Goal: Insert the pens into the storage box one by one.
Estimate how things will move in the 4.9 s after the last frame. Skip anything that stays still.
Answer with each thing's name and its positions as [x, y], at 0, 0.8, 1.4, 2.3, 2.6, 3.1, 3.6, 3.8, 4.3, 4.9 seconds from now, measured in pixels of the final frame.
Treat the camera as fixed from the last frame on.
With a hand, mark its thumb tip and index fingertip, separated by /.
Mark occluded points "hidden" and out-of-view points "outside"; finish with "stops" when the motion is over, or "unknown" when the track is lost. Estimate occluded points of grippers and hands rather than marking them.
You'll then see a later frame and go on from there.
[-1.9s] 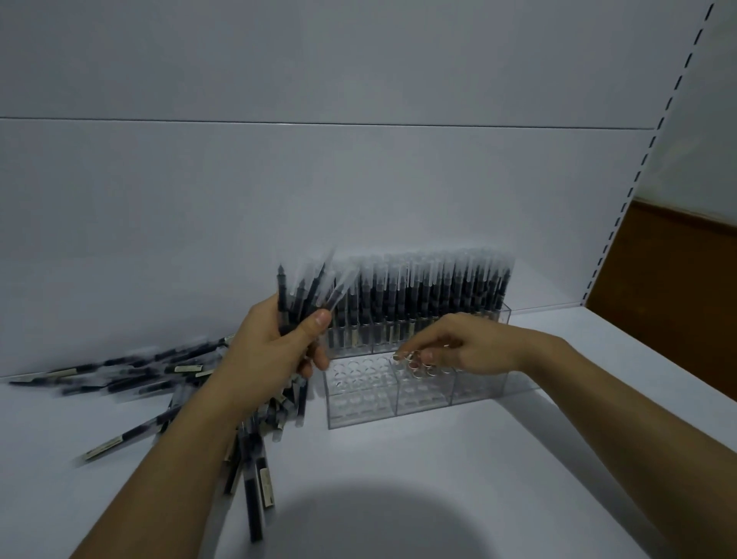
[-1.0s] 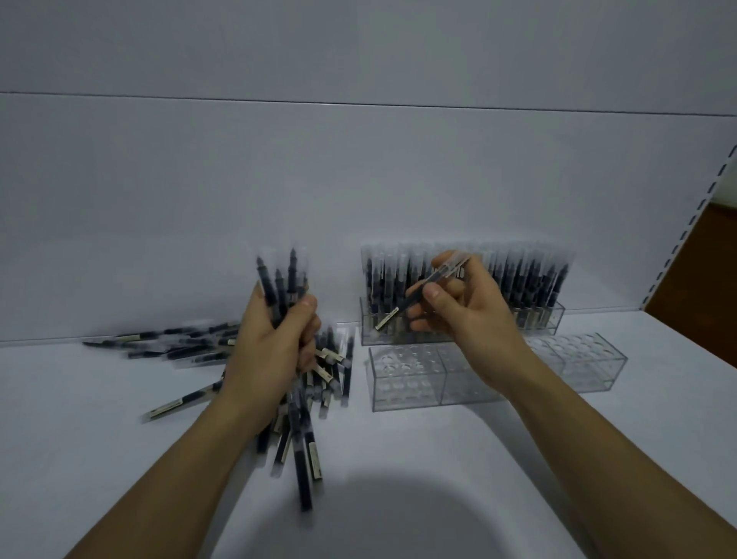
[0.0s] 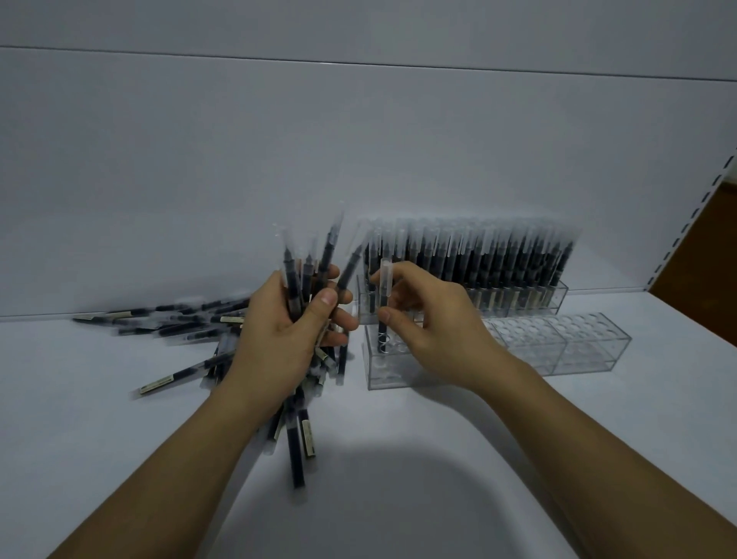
bunch of black pens: [311, 282] [317, 293] [320, 295] [300, 292] [304, 293] [322, 301] [358, 330] [353, 330] [311, 308] [317, 303]
black pen with clear cap: [349, 267] [431, 261] [430, 276] [401, 306] stops
black pen with clear cap: hidden hidden [358, 269] [355, 265] [369, 266] [404, 273] [445, 273] [443, 274] [423, 294] [415, 308]
left hand: [328, 290]/[335, 276] [334, 297]/[344, 290] [336, 306]/[338, 304] [326, 293]/[336, 283] [335, 294]/[346, 289] [349, 302]/[361, 305] [376, 336]/[367, 346] [368, 333]/[379, 331] [341, 296]/[364, 277] [348, 299]/[350, 334]
right hand: [380, 310]/[374, 280] [461, 227]/[454, 236] [432, 262]/[433, 227] [398, 300]/[389, 242] [407, 290]/[409, 227] [429, 248]/[426, 238] [468, 235]/[464, 233] [455, 242]/[449, 232] [424, 271]/[416, 244] [413, 270]/[419, 229]

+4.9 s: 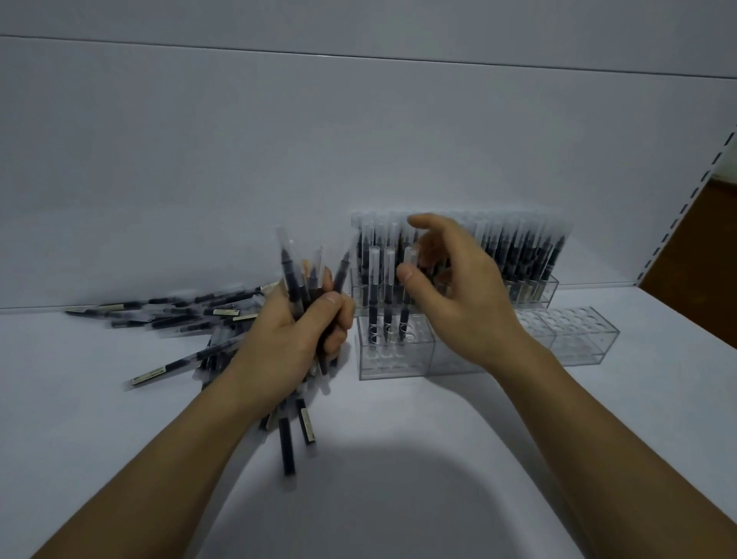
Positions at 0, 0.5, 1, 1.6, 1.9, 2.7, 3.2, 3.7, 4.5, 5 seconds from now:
bunch of black pens: [309, 294] [323, 300] [300, 282] [308, 288] [308, 289] [271, 271] [285, 275] [274, 273] hidden hidden
black pen with clear cap: [339, 282] [367, 304] [451, 254] [427, 285] [423, 295] stops
black pen with clear cap: hidden hidden hidden [340, 265] [343, 268] [385, 272] [398, 276] [378, 299] [374, 306] [374, 306]
black pen with clear cap: hidden hidden hidden hidden hidden [283, 248] [324, 249] [318, 237] [382, 256] [446, 244]
black pen with clear cap: hidden hidden hidden hidden hidden [263, 268] [270, 268] [243, 266] [281, 262] [310, 239]
left hand: [339, 291]/[341, 325] [353, 297]/[365, 311] [329, 292]/[327, 299] [333, 280]/[346, 268] [333, 283]/[348, 269] [291, 252]/[310, 236] [303, 269]/[315, 260] [307, 268]/[312, 252] [308, 292]/[314, 266] [288, 265]/[291, 252]
right hand: [404, 263]/[411, 222] [387, 280]/[387, 271] [473, 221]/[470, 216] [425, 265]/[433, 261] [423, 277]/[428, 276] [413, 253]/[408, 246] [408, 256]/[424, 215] [380, 279]/[385, 241] [420, 243]/[409, 236] [477, 215]/[476, 199]

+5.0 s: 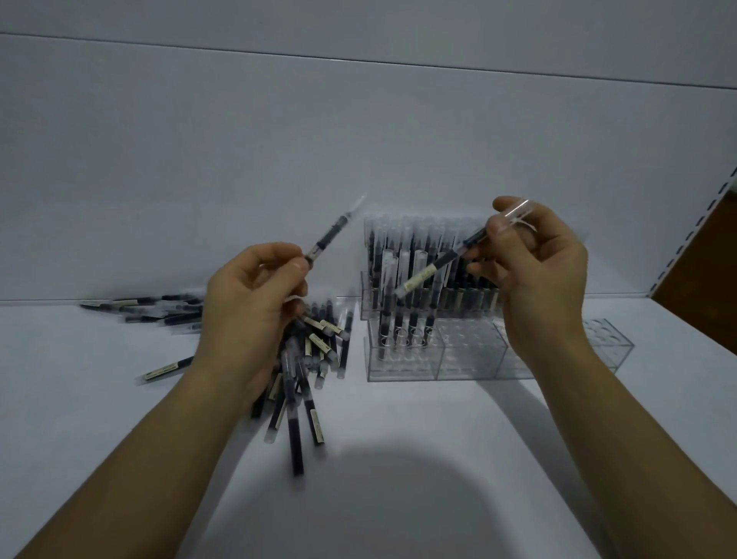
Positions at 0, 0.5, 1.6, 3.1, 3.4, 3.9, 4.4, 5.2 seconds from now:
black pen with clear cap: [461, 250] [429, 279] [404, 310] [404, 310] [404, 310] hidden hidden hidden
black pen with clear cap: [325, 241] [307, 245] [387, 280] [419, 305] [419, 310] hidden hidden hidden
second bunch of black pens: hidden hidden hidden [275, 362] [275, 362] [259, 376] [236, 380] [155, 346]
left hand: [302, 266]/[306, 253] [298, 271]/[299, 253] [364, 306]/[367, 282] [340, 345]/[323, 312] [327, 333]/[295, 303] [336, 389]/[248, 351] [260, 401]/[239, 386] [164, 371]/[148, 369]
right hand: [492, 222]/[492, 206] [434, 256]/[448, 217] [438, 252]/[433, 235] [422, 275]/[429, 259] [421, 279]/[424, 270] [359, 343]/[359, 339] [333, 383]/[332, 382] [330, 412]/[325, 407]

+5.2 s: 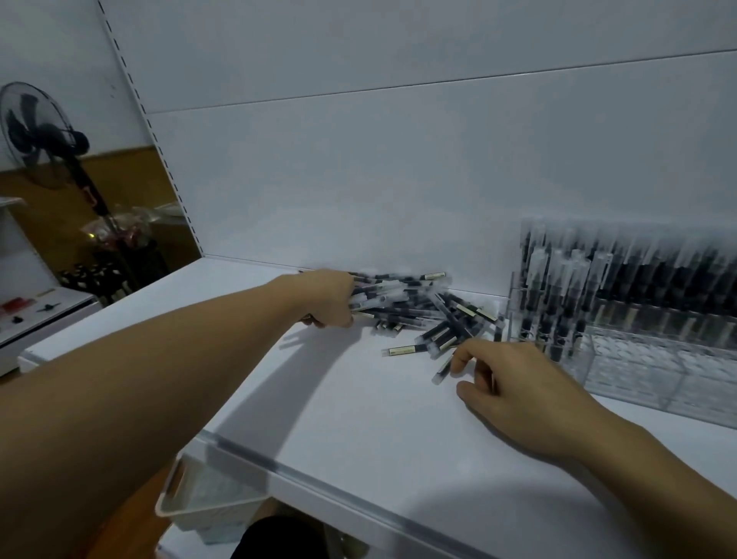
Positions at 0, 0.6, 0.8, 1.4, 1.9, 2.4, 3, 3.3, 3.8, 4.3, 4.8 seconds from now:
second bunch of black pens: [340, 302] [293, 287] [300, 279] [317, 274] [411, 266] [502, 286] [454, 274] [473, 289] [467, 295] [457, 282] [464, 286]
black pen with clear cap and label: hidden [339, 307] [352, 306] [348, 346] stops
black pen with clear cap: hidden hidden hidden hidden hidden [538, 265] [639, 251] [612, 274] [603, 287] [585, 306] hidden
left hand: [343, 320]/[334, 317] [298, 305]/[286, 302] [309, 298]/[289, 296] [329, 298]/[312, 293] [447, 273]/[433, 282] [528, 314]/[517, 315] [492, 280]/[494, 286] [506, 309]/[510, 312] [493, 311]/[496, 309] [490, 295]/[493, 294] [499, 297]/[503, 301]
right hand: [459, 382]/[456, 375] [456, 378]/[453, 380] [452, 368]/[447, 368] [450, 372]/[444, 374] [499, 306]/[491, 306] [553, 256]/[555, 256] [686, 228]/[667, 221] [627, 250]/[616, 236] [613, 263]/[614, 230] [600, 285]/[612, 249] [549, 266]/[574, 253]

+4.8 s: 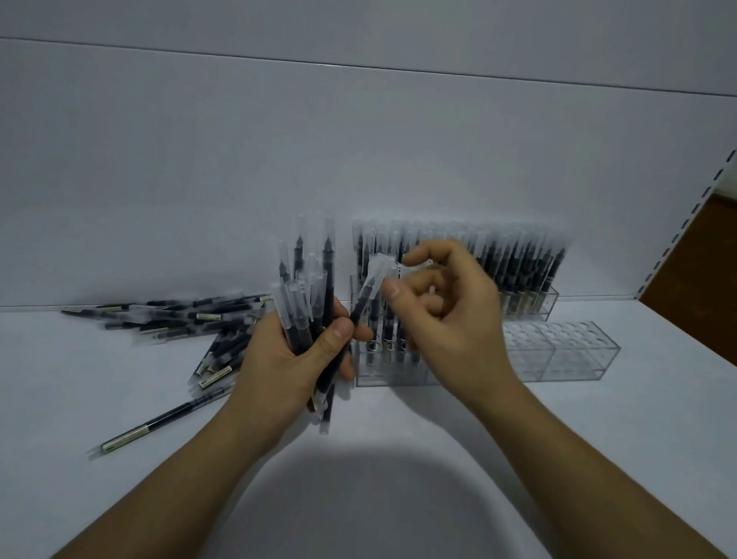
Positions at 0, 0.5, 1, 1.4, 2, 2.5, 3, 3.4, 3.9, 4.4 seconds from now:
second bunch of black pens: [305, 311] [289, 304] [287, 311] [278, 307] [296, 314] [291, 310] [273, 301] [277, 300] [275, 300] [285, 304]
black pen with clear cap: [355, 317] [400, 288] [404, 287] [378, 313] [376, 322] stops
black pen with clear cap: hidden hidden [343, 275] [347, 273] [376, 289] [434, 271] [417, 287] [415, 292] [394, 313] [393, 323]
black pen with clear cap: hidden hidden hidden hidden hidden hidden [309, 293] [316, 294] [320, 297] [331, 304]
left hand: [345, 320]/[350, 320] [328, 306]/[330, 316] [329, 307]/[329, 317] [320, 299]/[326, 313] [338, 320]/[342, 327] [325, 306]/[315, 309] [300, 299]/[310, 294] [308, 298]/[314, 294] [309, 299]/[311, 299] [323, 307]/[325, 306]
right hand: [389, 279]/[409, 263] [413, 264]/[448, 229] [403, 272]/[434, 230] [376, 302]/[387, 259] [396, 275]/[407, 252] [457, 243]/[461, 225] [428, 268]/[433, 243] [427, 269]/[431, 238] [398, 291]/[399, 257] [396, 293]/[407, 265]

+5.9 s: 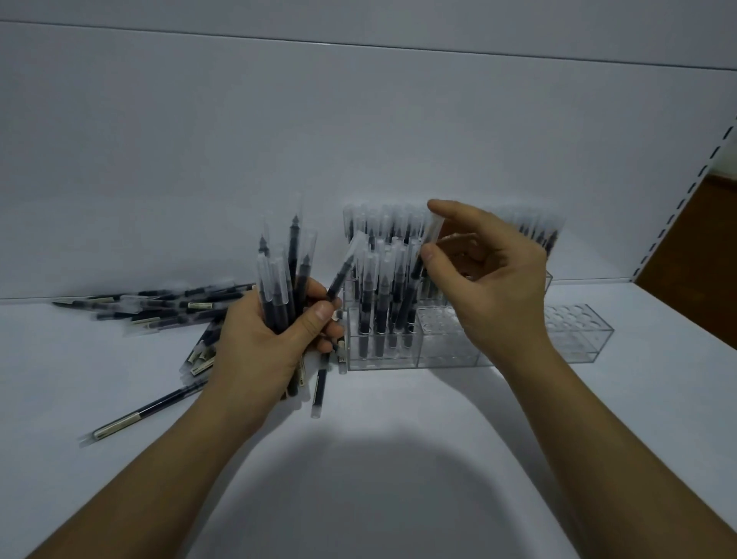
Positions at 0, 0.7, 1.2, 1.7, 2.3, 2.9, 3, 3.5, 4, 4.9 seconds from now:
second bunch of black pens: [283, 297] [281, 295] [305, 304] [300, 307] [287, 297] [291, 303] [292, 302] [303, 309] [305, 308] [370, 356]
black pen with clear cap: [415, 274] [398, 305] [398, 305] [398, 305] [398, 305] [398, 305] [398, 305] hidden hidden hidden
black pen with clear cap: [337, 282] [342, 278] [371, 293] [450, 261] [425, 280] [415, 301] [415, 303] hidden hidden hidden
black pen with clear cap: hidden hidden hidden hidden [339, 286] [345, 293] [346, 291] [366, 299] [456, 241] [460, 265]
left hand: [325, 306]/[326, 299] [322, 302]/[327, 302] [341, 314]/[349, 315] [328, 303]/[338, 288] [321, 299]/[328, 300] [328, 306]/[333, 305] [329, 307]/[334, 306] [348, 313]/[349, 319] [336, 303]/[340, 292] [348, 384]/[384, 345]
right hand: [428, 248]/[433, 207] [403, 279]/[401, 252] [386, 274]/[411, 227] [474, 215]/[486, 197] [434, 249]/[442, 224] [423, 261]/[434, 240] [419, 265]/[430, 244] [386, 282]/[406, 256] [486, 198]/[487, 178] [483, 231]/[492, 223]

